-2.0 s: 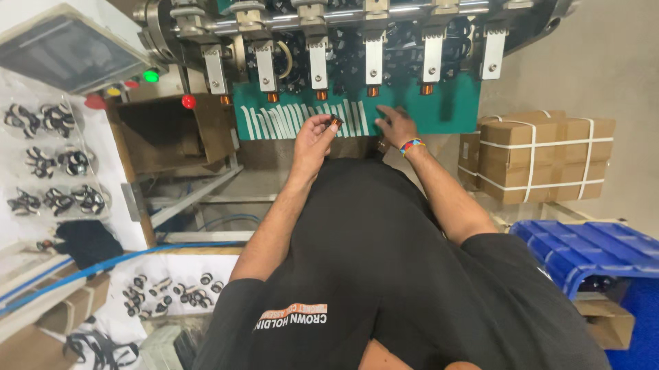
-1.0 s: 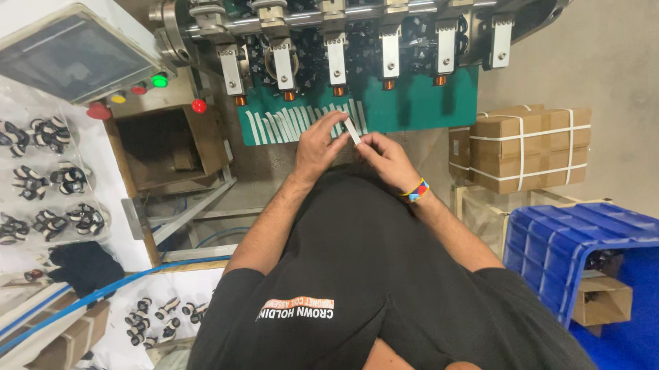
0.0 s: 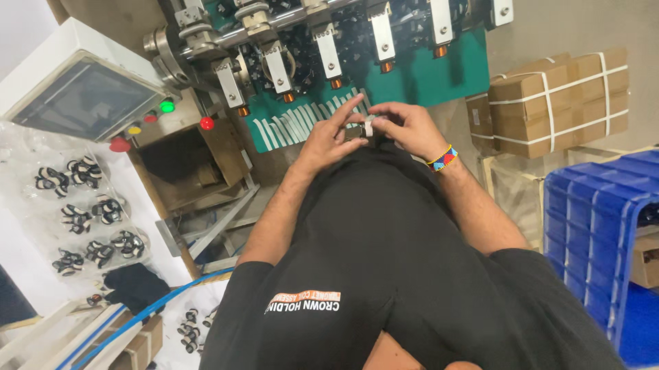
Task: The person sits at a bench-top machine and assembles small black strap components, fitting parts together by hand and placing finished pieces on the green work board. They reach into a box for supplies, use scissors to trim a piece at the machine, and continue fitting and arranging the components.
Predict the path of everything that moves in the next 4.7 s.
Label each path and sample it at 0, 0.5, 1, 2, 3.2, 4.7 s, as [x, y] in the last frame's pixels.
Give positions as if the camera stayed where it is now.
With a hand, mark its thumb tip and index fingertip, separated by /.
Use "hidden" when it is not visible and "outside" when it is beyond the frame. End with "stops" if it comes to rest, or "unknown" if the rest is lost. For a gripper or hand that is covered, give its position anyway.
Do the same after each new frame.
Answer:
black bobbin with copper coil: [366, 127] [399, 113] [445, 79] [454, 55] stops
black bobbin with copper coil: [441, 51] [441, 51] [421, 74] [380, 122] [352, 111] [347, 111]
white tape strip: hidden hidden hidden [367, 95] [367, 95] [356, 121]
left hand: [359, 145]/[352, 97] [397, 128]/[378, 88] [428, 54]/[444, 17] [373, 135]/[380, 111] [350, 121]/[341, 112] [348, 121]/[344, 98]
right hand: [376, 120]/[371, 113] [413, 118]/[405, 103] [439, 72]/[441, 70] [382, 106]/[387, 132] [378, 104]/[377, 89] [363, 132]/[363, 137]

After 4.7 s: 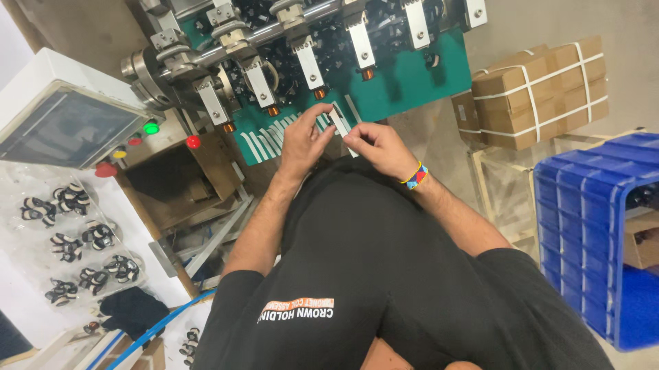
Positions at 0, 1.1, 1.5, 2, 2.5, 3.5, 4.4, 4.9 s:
black bobbin with copper coil: [332, 121] [375, 112] [409, 101] [420, 68] stops
black bobbin with copper coil: [368, 74] [368, 74] [368, 74] [368, 74] [367, 96] [377, 90] [329, 122] [319, 138]
white tape strip: [342, 129] [372, 115] hidden hidden hidden hidden hidden hidden
left hand: [334, 130]/[329, 108] [372, 127]/[345, 93] [369, 97]/[367, 71] [340, 99]/[338, 103] [353, 113]/[350, 94] [370, 102]/[359, 85] [330, 131]/[327, 117] [323, 147]/[314, 131]
right hand: [350, 139]/[351, 145] [388, 116]/[381, 106] [403, 100]/[405, 92] [386, 108]/[388, 94] [366, 89]/[360, 111] [398, 117]/[397, 128] [342, 155]/[344, 163] [340, 93]/[336, 87]

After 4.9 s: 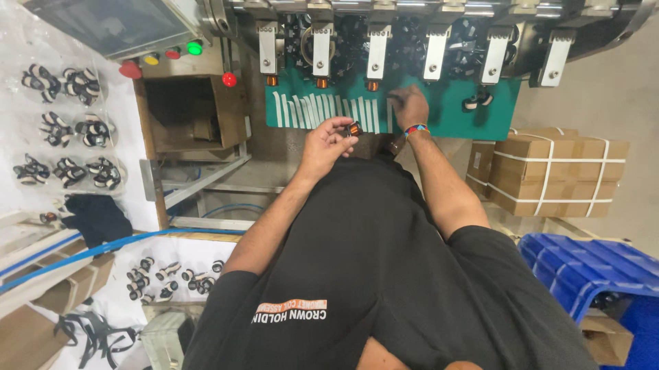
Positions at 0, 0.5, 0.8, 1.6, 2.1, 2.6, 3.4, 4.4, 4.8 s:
black bobbin with copper coil: [353, 129] [408, 114] [412, 120] [375, 133] [389, 151] [459, 109] stops
black bobbin with copper coil: [373, 86] [373, 86] [373, 86] [373, 86] [373, 86] [373, 86] [370, 137] [400, 114] [354, 141]
white tape strip: [390, 115] [405, 141] [415, 124] [378, 134] [388, 151] hidden hidden hidden hidden
left hand: [352, 140]/[349, 121] [396, 130]/[399, 105] [406, 130]/[413, 108] [368, 141]/[379, 119] [372, 154]/[384, 125] [349, 95]/[347, 84] [360, 147]/[369, 129] [387, 120]/[388, 105] [351, 151]/[343, 134]
right hand: [387, 96]/[386, 89] [409, 122]/[411, 108] [421, 136]/[423, 119] [394, 132]/[400, 121] [387, 159]/[390, 146] [423, 118]/[428, 102] [376, 123]/[378, 148] [382, 148]/[379, 154] [379, 114]/[381, 98]

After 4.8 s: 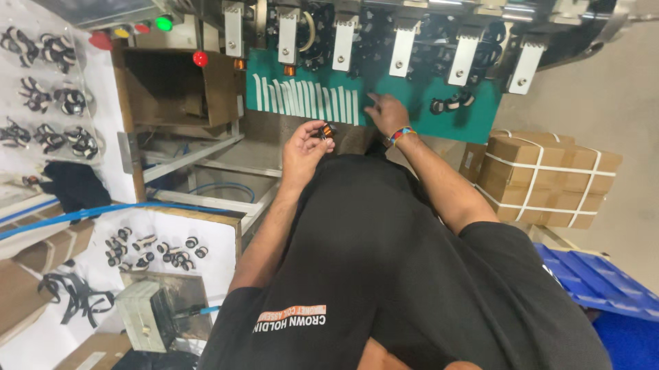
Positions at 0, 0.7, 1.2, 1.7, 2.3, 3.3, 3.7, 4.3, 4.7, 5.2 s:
black bobbin with copper coil: [326, 132] [327, 117] [342, 115] [358, 124] [410, 124] [424, 107] stops
black bobbin with copper coil: [289, 70] [289, 70] [289, 70] [289, 70] [289, 70] [297, 92] [309, 130] [369, 145] [365, 111] [304, 120]
white tape strip: [355, 107] [342, 115] [352, 124] [363, 119] hidden hidden hidden hidden hidden hidden
left hand: [327, 141]/[322, 123] [334, 128]/[337, 98] [338, 120]/[347, 106] [354, 134]/[361, 101] [330, 89]/[320, 80] [293, 105]/[288, 83] [320, 135]/[329, 116] [359, 139]/[369, 123] [356, 116]/[359, 105] [311, 128]/[306, 112]
right hand: [361, 105]/[365, 88] [343, 118]/[344, 101] [363, 138]/[364, 134] [375, 122]/[373, 110] [401, 123]/[409, 109] [322, 82]/[311, 102] [344, 110]/[338, 141] [382, 120]/[385, 120] [361, 154]/[361, 156] [353, 96]/[357, 80]

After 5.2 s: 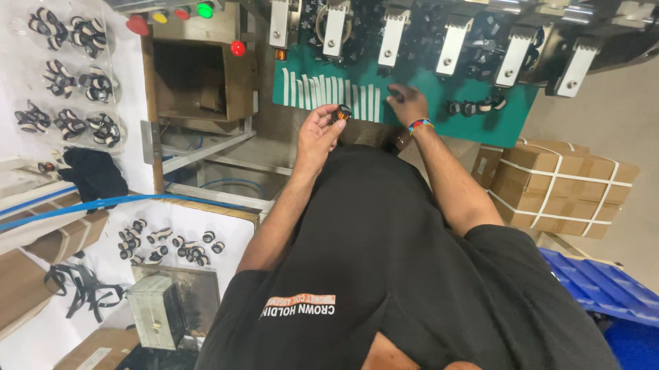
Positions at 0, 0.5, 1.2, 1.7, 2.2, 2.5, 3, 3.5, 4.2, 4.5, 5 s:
black bobbin with copper coil: [343, 114] [329, 104] [381, 102] [429, 124] [456, 132] [439, 129] [449, 105] [454, 106] stops
black bobbin with copper coil: [281, 54] [281, 54] [281, 54] [281, 54] [281, 54] [281, 54] [281, 54] [281, 54] [345, 109] [379, 82] [407, 101]
white tape strip: [377, 105] [339, 136] [383, 112] [420, 121] [439, 131] hidden hidden hidden hidden hidden hidden
left hand: [341, 124]/[336, 108] [338, 118]/[334, 90] [370, 105]/[378, 91] [407, 126]/[417, 109] [426, 146]/[432, 130] [406, 123]/[404, 128] [283, 22]/[268, 9] [318, 73]/[321, 74] [348, 123]/[356, 103] [372, 90]/[378, 70] [395, 113]/[397, 92]
right hand: [382, 94]/[386, 78] [350, 132]/[351, 121] [395, 124]/[394, 122] [434, 114]/[442, 102] [439, 143]/[442, 124] [426, 135]/[430, 123] [436, 108]/[447, 89] [308, 71]/[307, 63] [370, 101]/[362, 129] [394, 125]/[387, 135] [413, 127]/[414, 132]

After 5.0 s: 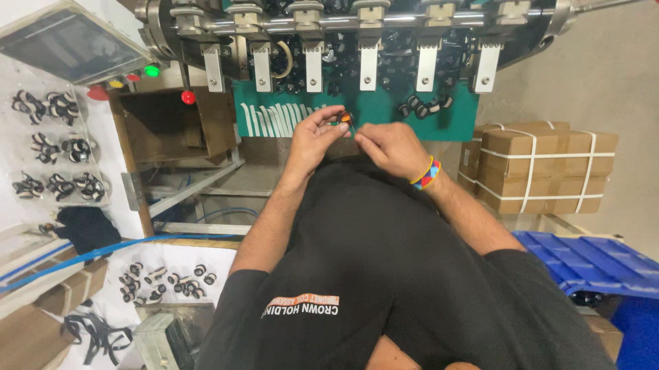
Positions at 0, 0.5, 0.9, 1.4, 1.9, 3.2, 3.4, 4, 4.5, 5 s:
black bobbin with copper coil: [344, 119] [310, 119] [277, 136] [283, 134] [308, 133] [416, 135] [426, 119] stops
white tape strip: [327, 117] [327, 117] [327, 117] [310, 155] [319, 138] hidden hidden hidden hidden hidden
left hand: [345, 128]/[345, 108] [309, 128]/[310, 114] [292, 146]/[284, 128] [298, 144]/[299, 124] [306, 135]/[317, 127] [371, 111]/[351, 77] [379, 95]/[351, 48] [378, 82]/[369, 47] [371, 88]/[373, 65] [352, 71]/[360, 63]
right hand: [359, 140]/[364, 144] [329, 146]/[329, 153] [322, 104]/[322, 101] [309, 133]/[311, 116] [328, 144]/[329, 140] [412, 131]/[419, 127] [419, 123]/[432, 117] [404, 189]/[404, 189] [397, 190]/[396, 191] [394, 182]/[396, 182]

